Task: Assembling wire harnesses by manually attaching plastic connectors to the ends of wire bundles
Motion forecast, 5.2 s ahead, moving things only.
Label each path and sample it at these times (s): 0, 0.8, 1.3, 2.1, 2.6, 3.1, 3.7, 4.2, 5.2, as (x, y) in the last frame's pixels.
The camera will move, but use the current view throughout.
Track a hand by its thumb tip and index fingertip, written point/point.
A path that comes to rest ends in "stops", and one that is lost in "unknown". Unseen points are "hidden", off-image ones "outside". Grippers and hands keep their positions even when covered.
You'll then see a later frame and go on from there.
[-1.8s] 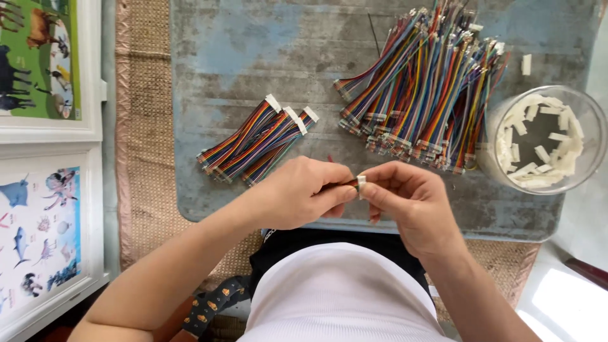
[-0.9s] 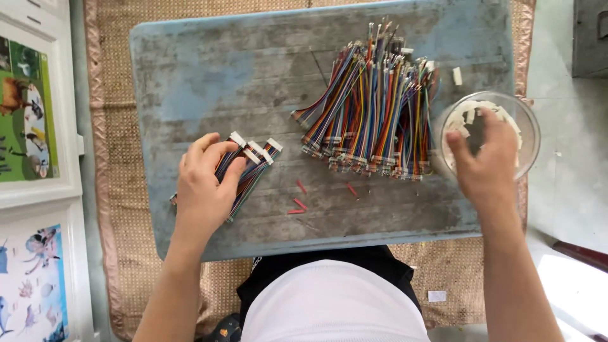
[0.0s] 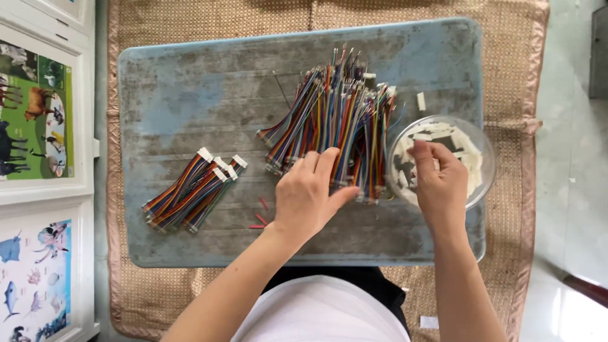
rainbow ribbon cable: hidden (335, 146) (337, 155) (334, 173) (312, 166) (290, 211) (293, 233) (288, 231) (267, 232)
handful of white plastic connectors: (418, 157) (441, 178) (381, 240) (362, 273) (353, 267) (362, 266) (353, 233) (354, 237) (342, 233)
left hand: (354, 197)/(335, 154) (343, 195)/(346, 181) (349, 192)/(355, 186) (295, 190)/(313, 162) (331, 213)/(340, 206) (303, 165)/(315, 165) (326, 207)/(330, 211) (322, 205)/(326, 206) (311, 228)/(317, 230)
right hand: (419, 139)/(410, 151) (436, 140)/(420, 140) (353, 204)/(350, 212) (337, 238)/(323, 238) (333, 224)/(340, 247) (333, 229)/(347, 257) (332, 190)/(320, 184) (330, 189)/(322, 187) (326, 215)/(319, 201)

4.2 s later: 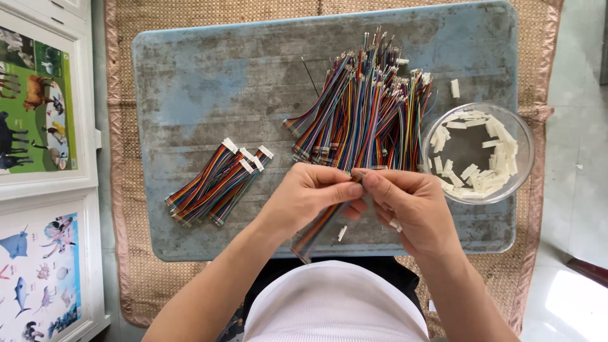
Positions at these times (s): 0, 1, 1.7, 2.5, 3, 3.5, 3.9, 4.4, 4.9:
rainbow ribbon cable: (326, 218) (303, 219) (294, 223) (294, 220) (292, 218) (290, 223) (291, 220) (298, 222) (303, 225)
handful of white plastic connectors: (394, 223) (376, 220) (391, 230) (394, 230) (390, 222) (382, 223) (380, 221) (385, 222) (388, 224)
white plastic connector: hidden (367, 195) (357, 209) (358, 210) (357, 209) (351, 205) (348, 213) (352, 212) (354, 212)
left hand: (362, 191)/(365, 193) (349, 214)/(355, 216) (341, 220)/(344, 223) (344, 219)/(342, 224) (341, 217)/(345, 221) (342, 215)/(345, 222) (333, 219)/(333, 230) (332, 207)/(337, 213) (334, 205)/(337, 217)
right hand: (369, 175)/(359, 173) (359, 202)/(351, 187) (363, 213)/(354, 201) (364, 214)/(358, 199) (360, 211)/(357, 201) (351, 207)/(354, 200) (349, 217)/(348, 209) (353, 216)/(355, 207) (354, 215)/(354, 205)

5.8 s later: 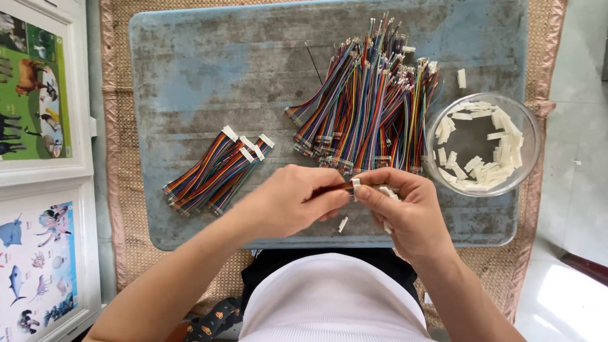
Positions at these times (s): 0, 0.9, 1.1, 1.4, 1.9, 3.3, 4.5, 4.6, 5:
rainbow ribbon cable: (295, 199) (219, 173) stops
rainbow ribbon cable: hidden (355, 117) (357, 118) (350, 143) (364, 149) (337, 205) (331, 219) (331, 218) (317, 200)
handful of white plastic connectors: (389, 204) (417, 187) (394, 200) (385, 211) (426, 212) (409, 208) (402, 191) (404, 189) (386, 204)
white plastic connector: (356, 187) (248, 139) stops
left hand: (345, 194)/(339, 208) (348, 167)/(326, 157) (337, 152)/(334, 163) (356, 192)/(366, 179) (382, 216)/(401, 191) (374, 187)/(373, 192) (367, 195)/(369, 199) (365, 194)/(368, 199) (353, 186)/(359, 188)
right hand: (357, 190)/(357, 182) (413, 150)/(393, 156) (379, 164)/(368, 164) (355, 197)/(348, 193) (392, 208)/(398, 218) (391, 174)/(371, 169) (362, 176)/(355, 175) (365, 174)/(359, 175) (383, 160)/(355, 164)

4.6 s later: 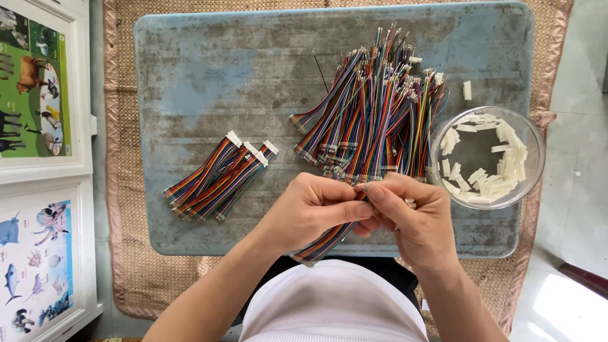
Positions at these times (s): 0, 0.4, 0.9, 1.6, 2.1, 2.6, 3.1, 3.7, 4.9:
rainbow ribbon cable: (335, 231) (321, 212) (307, 223) (307, 217) (301, 218) (299, 225) (298, 224) (296, 222) (297, 210)
handful of white plastic connectors: (409, 204) (390, 217) (384, 208) (384, 213) (394, 209) stops
white plastic connector: hidden hidden hidden (357, 198) (358, 206) stops
left hand: (370, 208)/(373, 213) (358, 199)/(363, 201) (355, 222)/(360, 223) (351, 217)/(358, 217) (350, 219)/(353, 223) (349, 227)/(346, 231) (347, 225)/(346, 227) (347, 222)/(344, 225) (344, 216)/(348, 217)
right hand: (371, 188)/(364, 189) (388, 173)/(360, 176) (385, 191)/(356, 170) (361, 191)/(354, 181) (364, 212)/(357, 201) (367, 218)/(359, 202) (367, 214)/(359, 198) (366, 216)/(358, 199) (364, 213)/(359, 204)

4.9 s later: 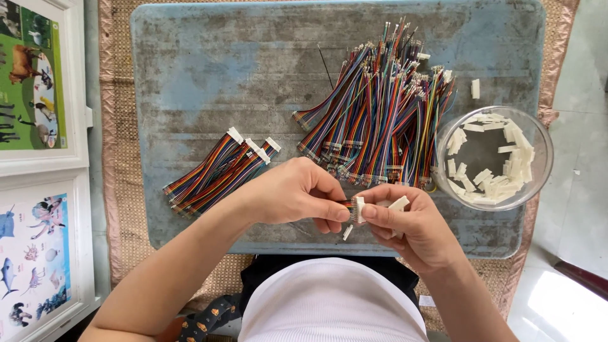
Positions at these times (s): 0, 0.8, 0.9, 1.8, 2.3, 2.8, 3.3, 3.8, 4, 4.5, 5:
rainbow ribbon cable: (296, 209) (292, 207) (297, 200) (302, 182) (300, 182) (231, 191) (249, 197) stops
rainbow ribbon cable: hidden hidden hidden hidden hidden (376, 122) (392, 124) (383, 138) (380, 140) stops
handful of white plastic connectors: (396, 209) (385, 213) (387, 209) (392, 201) (387, 201) (413, 202) (405, 212) (397, 221) (392, 222) (401, 209) hidden
white plastic connector: (360, 209) (351, 206) (354, 201) (360, 187) (355, 186) (276, 164) (286, 166) stops
left hand: (344, 217)/(348, 218) (336, 210)/(337, 222) (344, 207)/(343, 220) (347, 194)/(336, 196) (344, 196)/(331, 198) (284, 166)/(272, 166) (378, 174)/(364, 177) (370, 181)/(365, 175) (362, 185)/(348, 167) (358, 184)/(344, 200) (369, 208)/(386, 191)
right hand: (364, 213)/(360, 203) (350, 209)/(351, 199) (352, 203)/(353, 195) (362, 189)/(360, 182) (358, 188)/(355, 180) (421, 161)/(389, 173) (404, 171)/(398, 169) (385, 184)/(376, 188) (379, 187)/(373, 191) (377, 191)/(374, 195) (372, 211)/(360, 209)

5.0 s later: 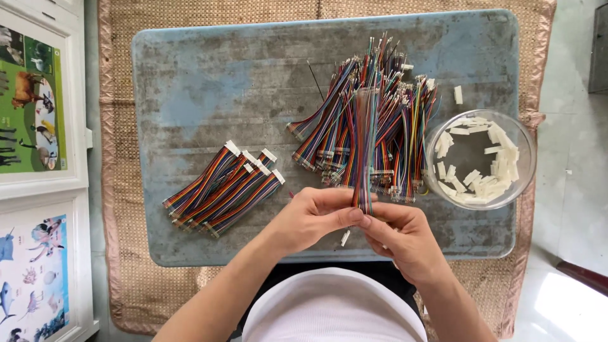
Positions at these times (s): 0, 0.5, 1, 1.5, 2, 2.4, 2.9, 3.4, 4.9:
rainbow ribbon cable: (364, 152) (331, 175) (330, 194) (336, 233) (311, 212) (309, 229) (300, 230) (296, 229) (290, 228)
handful of white plastic connectors: hidden hidden hidden hidden (391, 215) (384, 224) (379, 218) (383, 223) (386, 229)
white plastic connector: hidden hidden hidden hidden (378, 194) (368, 200) (356, 208) (347, 213) (352, 225)
left hand: (359, 216)/(375, 199) (330, 148)/(343, 150) (336, 158)/(349, 157) (365, 212)/(370, 211) (340, 193)/(351, 195) (351, 229)/(357, 232) (344, 230)/(349, 234) (343, 231)/(344, 238) (336, 236)/(337, 242)
right hand: (363, 220)/(352, 219) (344, 229)/(341, 235) (355, 232)/(343, 230) (366, 189)/(362, 201) (388, 196)/(365, 173) (366, 198)/(356, 187) (355, 216)/(347, 191) (354, 225)/(349, 213) (360, 229)/(353, 218)

